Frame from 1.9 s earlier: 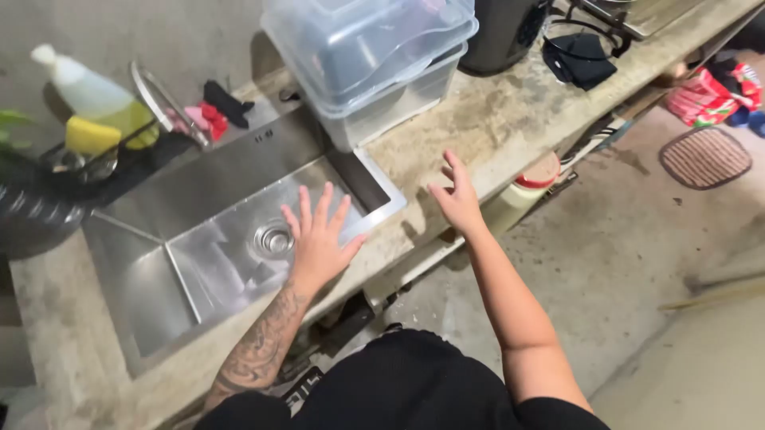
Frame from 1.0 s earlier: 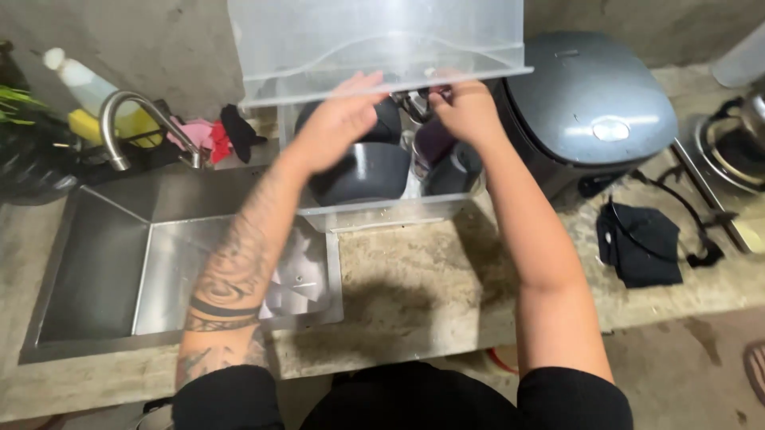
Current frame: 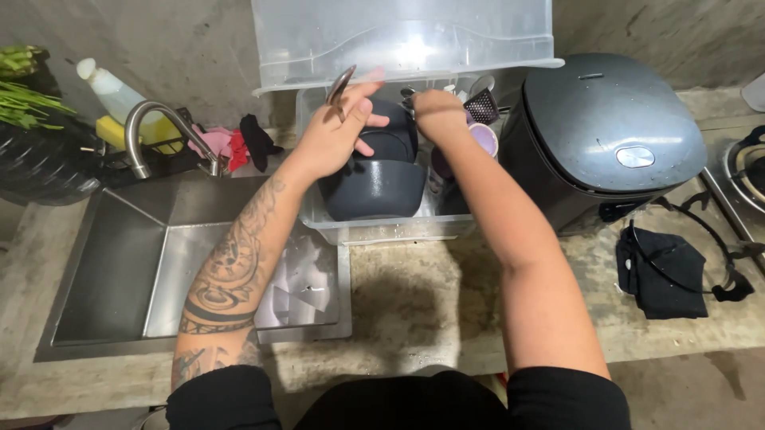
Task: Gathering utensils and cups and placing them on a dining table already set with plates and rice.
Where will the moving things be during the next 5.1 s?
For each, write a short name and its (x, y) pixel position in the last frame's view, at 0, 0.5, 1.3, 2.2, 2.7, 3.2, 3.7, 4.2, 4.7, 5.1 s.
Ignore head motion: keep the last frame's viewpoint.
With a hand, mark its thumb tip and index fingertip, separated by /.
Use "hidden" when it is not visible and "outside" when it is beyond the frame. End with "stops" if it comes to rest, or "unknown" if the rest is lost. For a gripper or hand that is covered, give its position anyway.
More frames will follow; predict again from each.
bunch of metal spoons and forks: (339, 93) (341, 118) (351, 90) (346, 84) (335, 73) (347, 81) (343, 71) (343, 71) (338, 71) (342, 66)
left hand: (366, 100)/(379, 85) (374, 115)/(390, 103) (370, 97)/(380, 82) (363, 84)/(383, 68) (351, 69)/(375, 80) (363, 82)/(369, 98) (352, 74)/(365, 78) (353, 85)/(358, 96) (353, 82)/(356, 96) (353, 79)/(365, 81)
right hand: (421, 106)/(420, 104) (394, 98)/(396, 85) (410, 97)/(417, 89) (444, 92)/(446, 83) (404, 133)/(413, 124) (408, 102)/(411, 104) (386, 62)/(391, 36) (419, 87)/(421, 87) (435, 81)/(435, 81) (389, 77)/(399, 75)

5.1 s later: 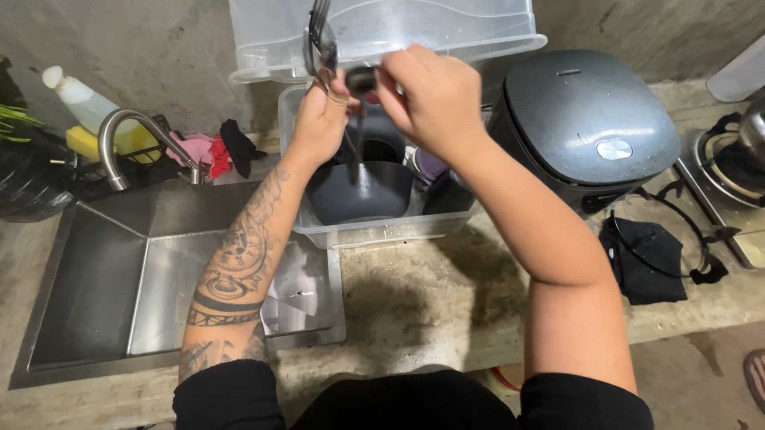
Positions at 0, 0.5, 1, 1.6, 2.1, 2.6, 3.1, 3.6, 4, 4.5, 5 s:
bunch of metal spoons and forks: (327, 69) (327, 74) (322, 80) (324, 76) (319, 82) (324, 82) (330, 86) (325, 76) (320, 77) stops
left hand: (340, 82)/(351, 83) (356, 91)/(345, 100) (345, 82)/(347, 100) (344, 80)/(354, 91) (352, 88)/(340, 99) (349, 86)/(354, 85) (351, 86)/(358, 94) (352, 85)/(356, 82) (349, 86)/(348, 89) (339, 77)/(349, 92) (347, 73)/(342, 90)
right hand: (378, 79)/(388, 78) (391, 101)/(392, 95) (400, 98)/(403, 102) (370, 74)/(374, 67) (386, 97)/(404, 91) (405, 80)/(407, 83) (381, 71)/(383, 59) (396, 96)/(396, 90) (402, 80)/(404, 82) (351, 73)/(350, 49) (400, 95)/(407, 89)

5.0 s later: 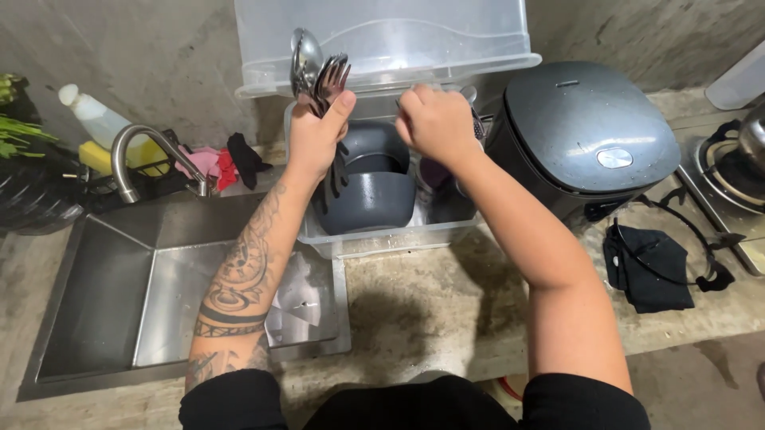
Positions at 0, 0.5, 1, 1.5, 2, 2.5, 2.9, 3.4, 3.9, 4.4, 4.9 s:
bunch of metal spoons and forks: (323, 98) (326, 98) (338, 105) (329, 96) (325, 101) (335, 107) (325, 104) (319, 93) (319, 83) (312, 79) (308, 108)
metal serving spoon: (465, 97) (465, 97) (465, 97) (465, 97) (465, 97) (465, 97) (465, 97) (463, 96) (459, 96) (459, 79) hidden
left hand: (350, 93)/(345, 109) (351, 98)/(351, 112) (362, 109)/(362, 114) (350, 94)/(351, 118) (338, 94)/(347, 115) (377, 122)/(364, 98) (352, 86)/(356, 92) (344, 72)/(352, 86) (348, 70)/(351, 83) (340, 61)/(344, 74) (340, 107)/(336, 117)
right hand: (402, 112)/(409, 106) (415, 115)/(414, 116) (370, 95)/(368, 88) (396, 102)/(394, 84) (407, 96)/(407, 95) (370, 83)/(381, 77) (594, 39)/(605, 42) (468, 101)/(472, 109) (458, 96)/(459, 96) (455, 88)/(462, 80) (410, 203)/(383, 184)

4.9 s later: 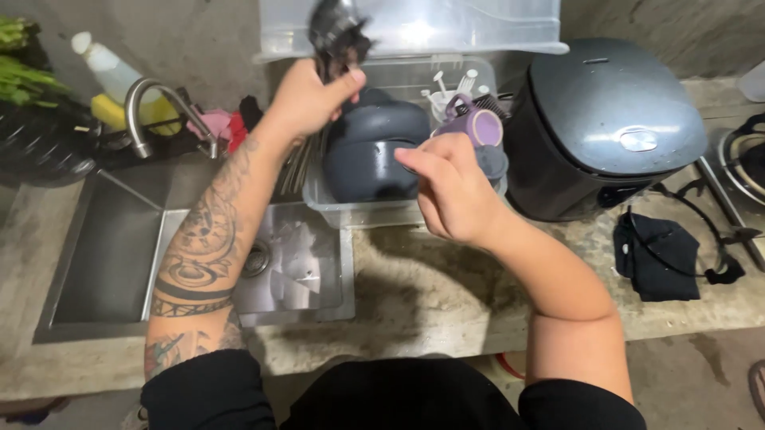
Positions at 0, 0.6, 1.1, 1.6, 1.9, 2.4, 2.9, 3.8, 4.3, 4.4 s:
bunch of metal spoons and forks: (327, 74) (341, 116) (347, 88) (336, 80) (329, 94) (335, 184) (343, 213) (341, 313) (180, 428) outside
large dark bowl with tan rim: (372, 171) (373, 170) (372, 155) (375, 147) (407, 208) (490, 290) (484, 292) (489, 298) stops
metal serving spoon: hidden hidden hidden hidden hidden (562, 382) (563, 394) (520, 308) (475, 316) (475, 316)
left hand: (360, 74)/(355, 85) (366, 124)/(358, 117) (370, 99)/(360, 88) (368, 79)/(361, 89) (360, 105)/(350, 114) (359, 192)/(351, 188) (367, 217)/(358, 214) (361, 309)/(360, 314) (193, 407)/(201, 413) outside
right hand: (427, 178)/(403, 156) (377, 144)/(397, 147) (377, 99)/(392, 119) (407, 84)/(420, 121) (445, 162)/(460, 178) (468, 336)/(493, 335) (468, 353)/(492, 353) (455, 315)/(449, 301) outside/(209, 408) outside

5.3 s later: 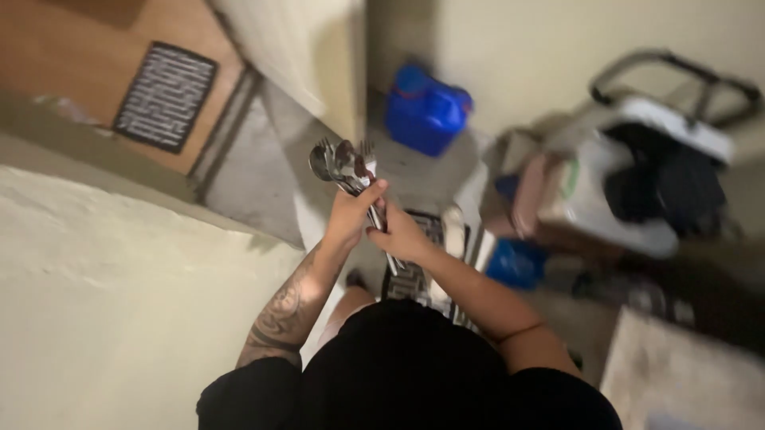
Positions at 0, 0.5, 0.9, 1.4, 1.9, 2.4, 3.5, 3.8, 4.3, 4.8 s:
bunch of metal spoons and forks: (361, 191) (266, 56) outside outside outside outside outside outside outside outside
left hand: (382, 184)/(377, 180) (282, 42)/(279, 39) outside outside outside outside outside outside outside outside
right hand: (370, 235)/(373, 209) (287, 93)/(284, 56) (197, 18)/(192, 1) outside outside outside outside outside outside outside

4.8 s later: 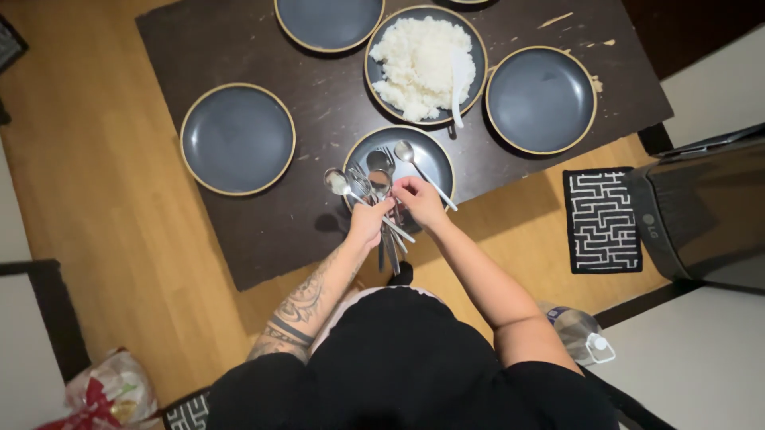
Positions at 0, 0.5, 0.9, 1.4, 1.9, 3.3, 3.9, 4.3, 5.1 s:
bunch of metal spoons and forks: (375, 209) (365, 204) (362, 190) (414, 163) (479, 137) (511, 117) (515, 111) (512, 110) (500, 127)
metal fork: (390, 173) (426, 163) (414, 163) (425, 160) (437, 157) stops
metal spoon: hidden (372, 163) (375, 150) (452, 112) (569, 79) (595, 74) stops
metal fork: hidden hidden hidden hidden hidden hidden (520, 91) (522, 89) (529, 109)
left hand: (393, 200)/(395, 194) (379, 189)/(384, 186) (378, 178)/(388, 173) (429, 144)/(438, 139) (500, 119)/(496, 115) (518, 101)/(511, 110) (525, 104)/(525, 92) (519, 104)/(515, 93) (519, 124)/(512, 107)
right hand: (396, 187)/(393, 188) (429, 157)/(431, 159) (425, 169)/(424, 167) (441, 157)/(441, 159) (578, 92)/(578, 94) (541, 125)/(535, 121) (541, 129)/(544, 124) (545, 127)/(549, 115) (540, 110)/(537, 112)

